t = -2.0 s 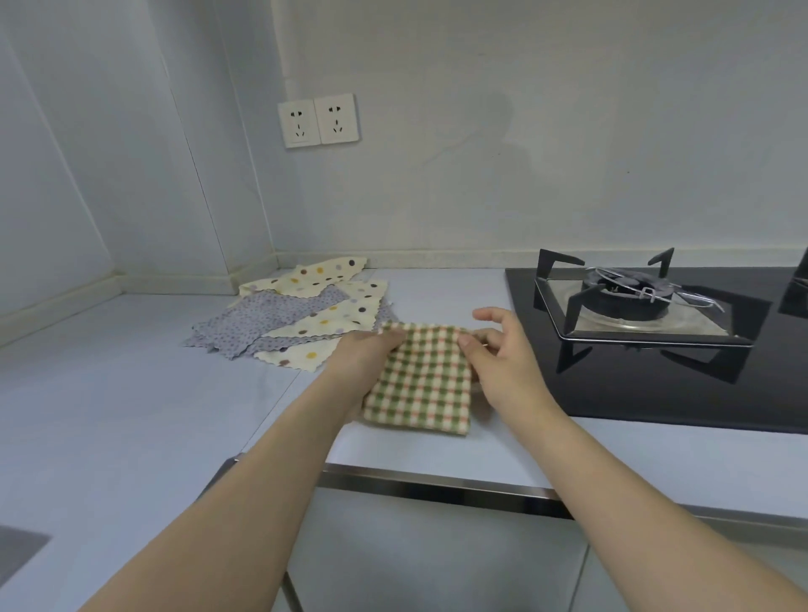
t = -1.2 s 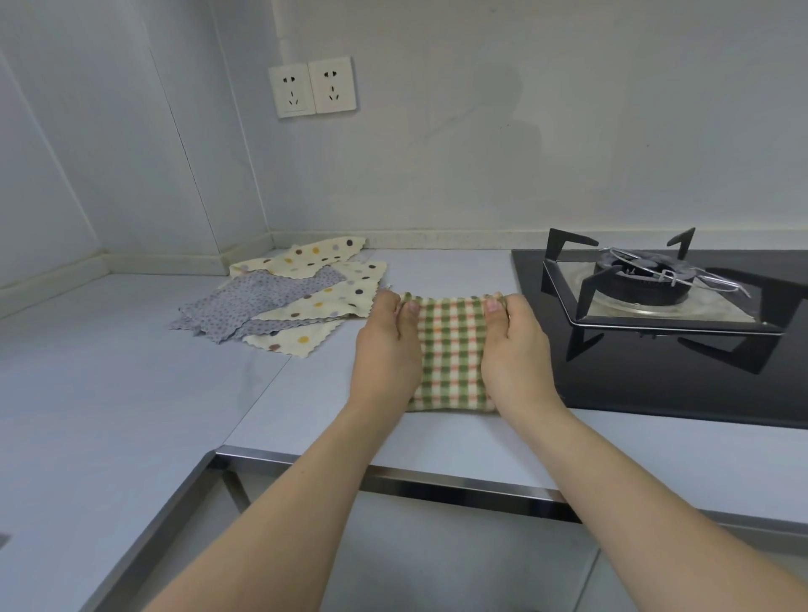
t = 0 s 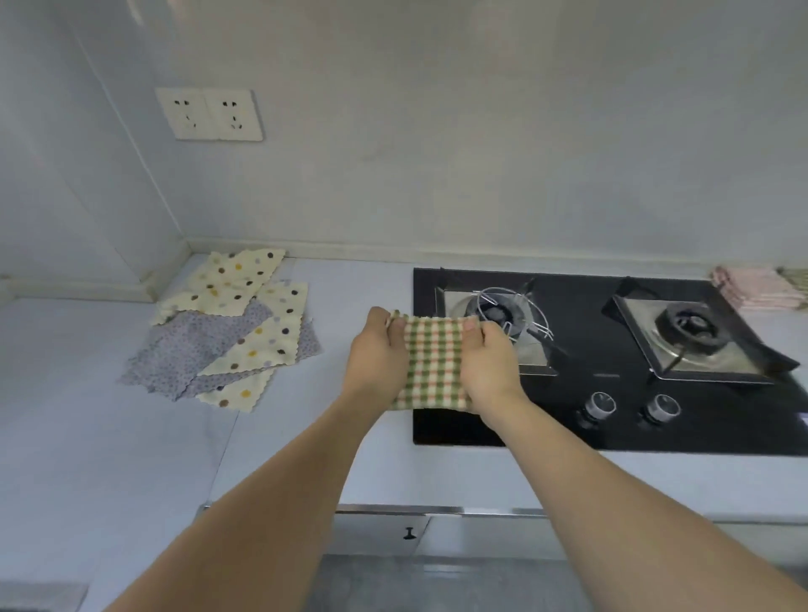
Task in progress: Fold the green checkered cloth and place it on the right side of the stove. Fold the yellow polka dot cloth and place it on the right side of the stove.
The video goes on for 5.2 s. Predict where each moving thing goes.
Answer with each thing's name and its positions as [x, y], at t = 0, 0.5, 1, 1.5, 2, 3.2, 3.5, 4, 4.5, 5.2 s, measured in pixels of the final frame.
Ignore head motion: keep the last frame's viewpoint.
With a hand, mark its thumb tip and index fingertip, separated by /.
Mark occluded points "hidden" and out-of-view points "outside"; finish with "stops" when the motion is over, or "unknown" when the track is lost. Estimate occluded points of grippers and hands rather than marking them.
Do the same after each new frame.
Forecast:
green checkered cloth: [433, 363] [596, 308] [788, 321] outside outside outside outside outside outside hidden
left hand: [394, 314]/[394, 331] [573, 241]/[565, 262] [783, 266]/[778, 285] outside outside [802, 262]/[801, 267] outside outside/[793, 259] [645, 282]/[627, 259] [339, 333]/[333, 315]
right hand: [475, 314]/[460, 333] [670, 261]/[641, 287] outside outside outside outside outside outside [703, 285]/[695, 259] [422, 314]/[412, 294]

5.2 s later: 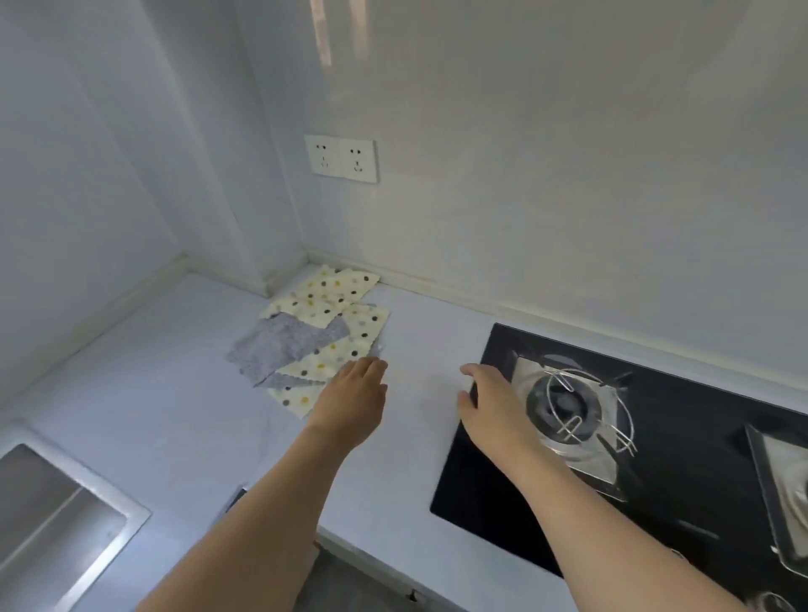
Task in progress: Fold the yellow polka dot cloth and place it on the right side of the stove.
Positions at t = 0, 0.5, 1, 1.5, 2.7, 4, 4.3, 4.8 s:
yellow polka dot cloth: [323, 295] [323, 295] [326, 292] [311, 328] [358, 438] [345, 460] [338, 472] [350, 478]
left hand: [381, 382]/[383, 362] [268, 324]/[280, 320] [298, 312]/[298, 310] [267, 303]/[277, 307] [315, 384]/[313, 385] [287, 468]/[287, 466] [278, 490]/[276, 474] [269, 467]/[268, 467]
right hand: [462, 390]/[462, 365] [346, 323]/[345, 316] [322, 313]/[328, 319] [302, 319]/[314, 333] [395, 390]/[388, 386] [376, 490]/[380, 483] [378, 494]/[381, 499] [387, 486]/[387, 493]

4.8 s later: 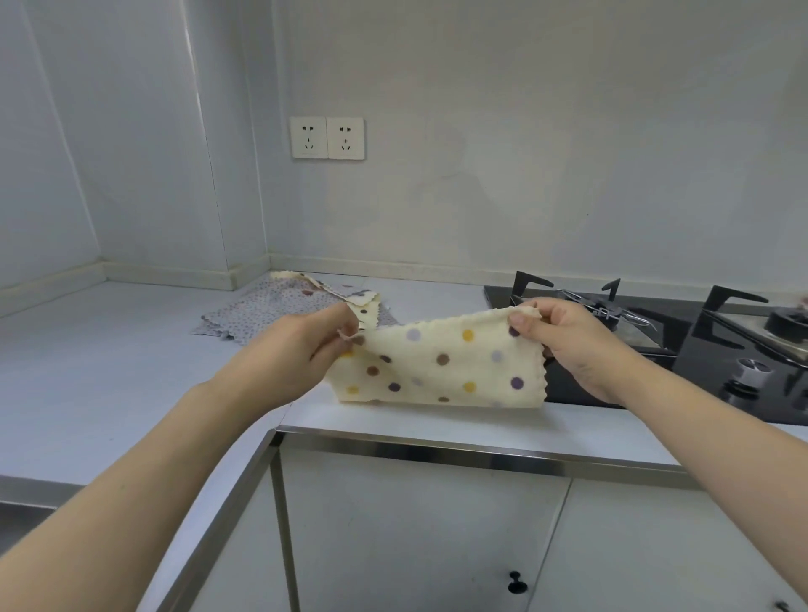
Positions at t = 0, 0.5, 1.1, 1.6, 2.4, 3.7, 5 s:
yellow polka dot cloth: [439, 362] [463, 360] [457, 356] [472, 356] [458, 358] [431, 371] [400, 383]
left hand: [348, 337]/[350, 335] [362, 371]/[359, 377] [380, 372]/[363, 385] [415, 423]/[403, 429] [357, 337]/[350, 356] [423, 358]/[417, 350] [382, 376]/[375, 351]
right hand: [508, 316]/[506, 329] [520, 298]/[514, 304] [526, 284]/[518, 290] [533, 267]/[522, 271] [553, 280]/[544, 283] [451, 331]/[449, 327] [428, 360]/[431, 333]

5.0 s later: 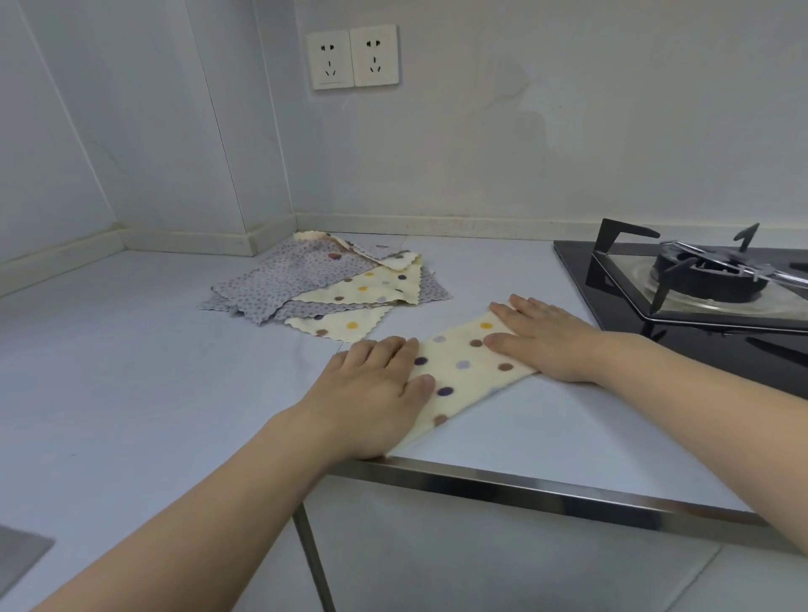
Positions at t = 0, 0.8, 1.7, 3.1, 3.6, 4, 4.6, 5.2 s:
yellow polka dot cloth: [449, 372] [459, 348] [456, 391] [481, 341] [484, 341] [512, 336] [624, 254] outside
left hand: [425, 368]/[416, 331] [367, 388]/[391, 365] [436, 341]/[421, 374] [465, 275]/[461, 307] [470, 281]/[467, 299] [492, 267]/[496, 297] [630, 58]/[630, 92] outside
right hand: [487, 341]/[489, 304] [413, 480]/[432, 403] [551, 382]/[552, 406] [558, 284]/[527, 317] [561, 282]/[549, 308] [628, 264]/[601, 294] [778, 64]/[747, 102] outside

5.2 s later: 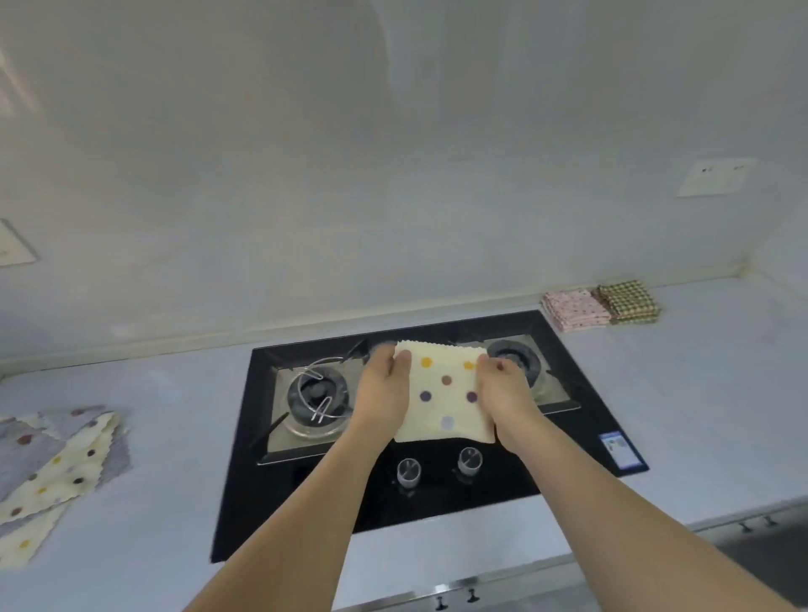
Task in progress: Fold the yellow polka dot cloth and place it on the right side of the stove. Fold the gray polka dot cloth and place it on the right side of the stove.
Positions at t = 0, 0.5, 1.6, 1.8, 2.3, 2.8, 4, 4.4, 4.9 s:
yellow polka dot cloth: [443, 392] [587, 353] [657, 317] [665, 307] [668, 301] [668, 301] hidden hidden hidden
gray polka dot cloth: [25, 454] [25, 454] [25, 454] [25, 454] [25, 454] [25, 454] outside outside outside
left hand: [402, 349]/[407, 364] [587, 313]/[593, 323] [660, 282]/[662, 287] [674, 272]/[665, 273] [586, 299]/[577, 289] [422, 337]/[409, 320] outside outside outside
right hand: [487, 355]/[475, 367] [659, 347]/[639, 339] [718, 295]/[706, 294] [721, 288]/[718, 278] [630, 299]/[623, 282] [472, 323]/[462, 305] [27, 476]/[23, 458] outside/[0, 440] outside

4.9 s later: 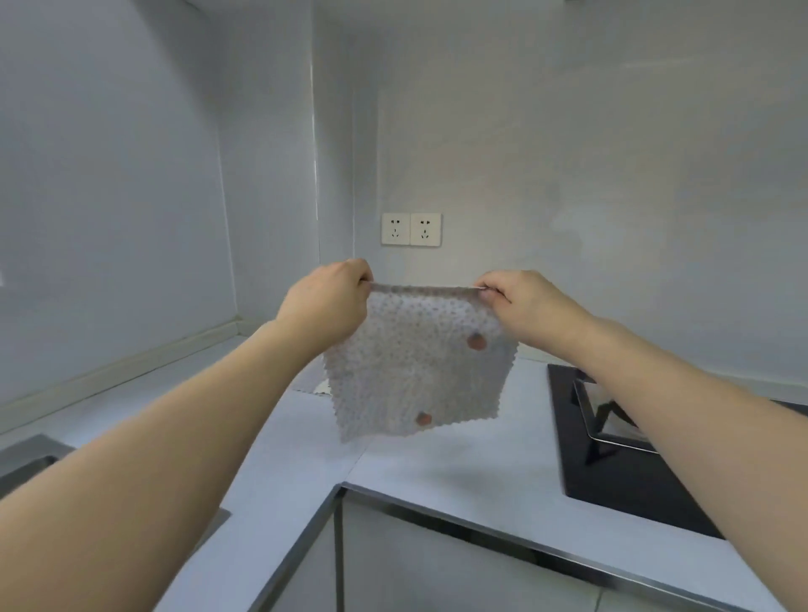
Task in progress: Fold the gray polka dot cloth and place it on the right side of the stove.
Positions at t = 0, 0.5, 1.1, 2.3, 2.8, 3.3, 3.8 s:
gray polka dot cloth: [420, 360] [443, 438] [438, 461] [440, 469] [440, 443] [438, 449] [424, 502]
left hand: [363, 276]/[368, 283] [390, 358]/[396, 365] [389, 478]/[402, 480] [399, 433]/[397, 441] [410, 430]/[401, 423] [443, 480]/[431, 438] [385, 498]/[405, 485]
right hand: [483, 290]/[471, 300] [499, 369]/[492, 374] [504, 484]/[492, 482] [541, 429]/[530, 427] [495, 370]/[491, 358] [477, 421]/[487, 405] [464, 555]/[450, 504]

